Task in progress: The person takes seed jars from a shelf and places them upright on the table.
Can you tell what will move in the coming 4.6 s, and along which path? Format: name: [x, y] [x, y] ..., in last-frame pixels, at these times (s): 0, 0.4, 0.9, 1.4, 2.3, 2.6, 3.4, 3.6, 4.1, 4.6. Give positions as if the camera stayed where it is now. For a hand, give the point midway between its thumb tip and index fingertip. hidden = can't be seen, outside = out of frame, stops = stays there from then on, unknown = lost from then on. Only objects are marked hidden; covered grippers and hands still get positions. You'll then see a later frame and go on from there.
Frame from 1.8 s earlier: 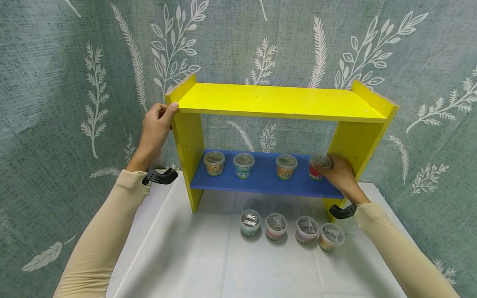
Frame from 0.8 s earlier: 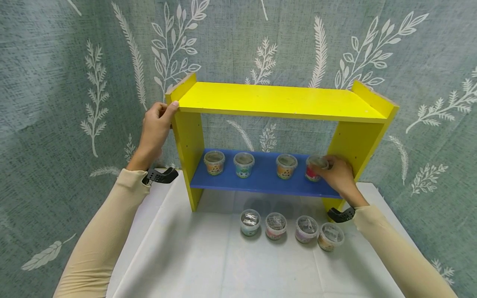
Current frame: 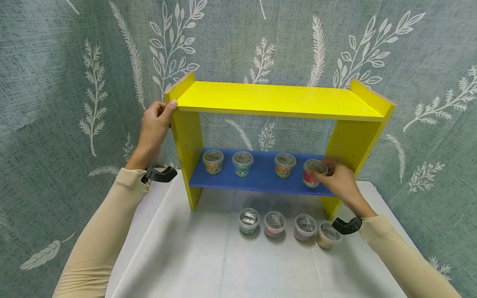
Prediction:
clear seed jar with red label: [314, 173] [311, 177] [306, 181] [300, 183] [285, 189] [280, 191] [264, 193] [260, 195] [248, 200] [240, 203]
right hand: [308, 167] [305, 171] [300, 175] [294, 178] [278, 184] [273, 186] [258, 189] [253, 190] [241, 195] [233, 199]

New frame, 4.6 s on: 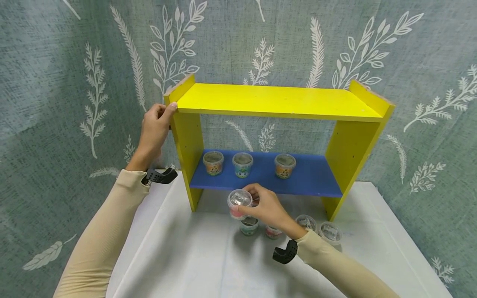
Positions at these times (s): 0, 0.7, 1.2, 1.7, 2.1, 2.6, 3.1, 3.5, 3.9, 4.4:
clear seed jar with red label: [240, 204] [231, 208] [227, 214] [225, 216] [223, 219] [221, 221] stops
right hand: [233, 200] [223, 206] [219, 210] [216, 214] [213, 218] [212, 219] [211, 220] [214, 218] [223, 210] [242, 193]

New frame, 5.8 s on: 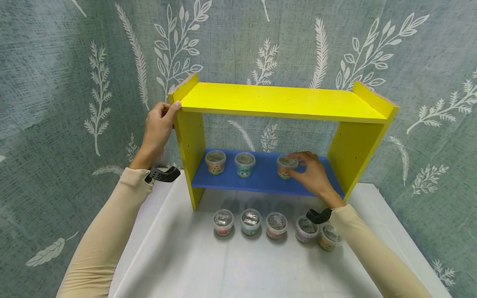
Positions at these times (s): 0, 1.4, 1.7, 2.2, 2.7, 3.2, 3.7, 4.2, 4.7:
clear seed jar with orange label: [287, 166] [287, 166] [286, 166] [287, 167] [289, 168] [288, 171] [290, 176] [293, 183] [296, 191]
right hand: [279, 163] [280, 159] [280, 159] [280, 159] [282, 161] [282, 164] [284, 169] [285, 176] [289, 185]

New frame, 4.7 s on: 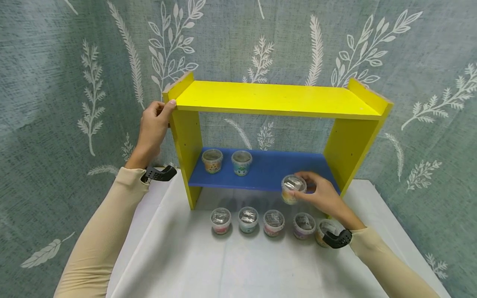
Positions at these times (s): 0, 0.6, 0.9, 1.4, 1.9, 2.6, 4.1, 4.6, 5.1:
clear seed jar with orange label: [293, 189] [298, 201] [299, 208] [299, 219] [297, 230] [294, 242] [291, 251] stops
right hand: [286, 183] [291, 195] [291, 202] [291, 214] [289, 225] [285, 237] [282, 246] [283, 237] [282, 218]

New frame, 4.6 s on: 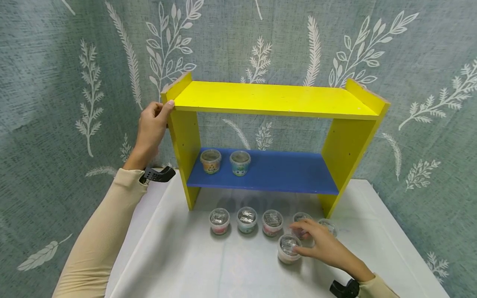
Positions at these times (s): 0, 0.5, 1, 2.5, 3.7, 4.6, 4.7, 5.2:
right hand: [282, 237] [281, 217] [272, 200] [237, 160] [231, 157] [235, 158] [235, 159] [240, 162]

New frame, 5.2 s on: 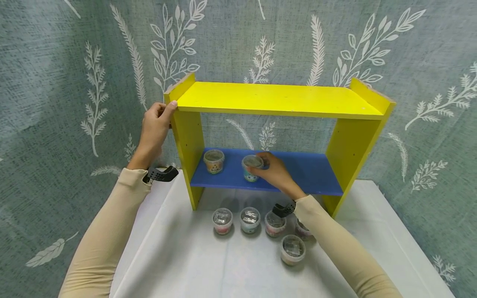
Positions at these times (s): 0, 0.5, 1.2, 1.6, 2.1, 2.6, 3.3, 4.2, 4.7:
clear seed jar with teal label: [252, 168] [256, 173] [259, 177] [261, 180] [264, 186] [268, 195] [270, 204] [271, 218] [271, 228]
right hand: [245, 161] [250, 166] [254, 171] [255, 174] [258, 180] [262, 188] [264, 198] [263, 213] [262, 223]

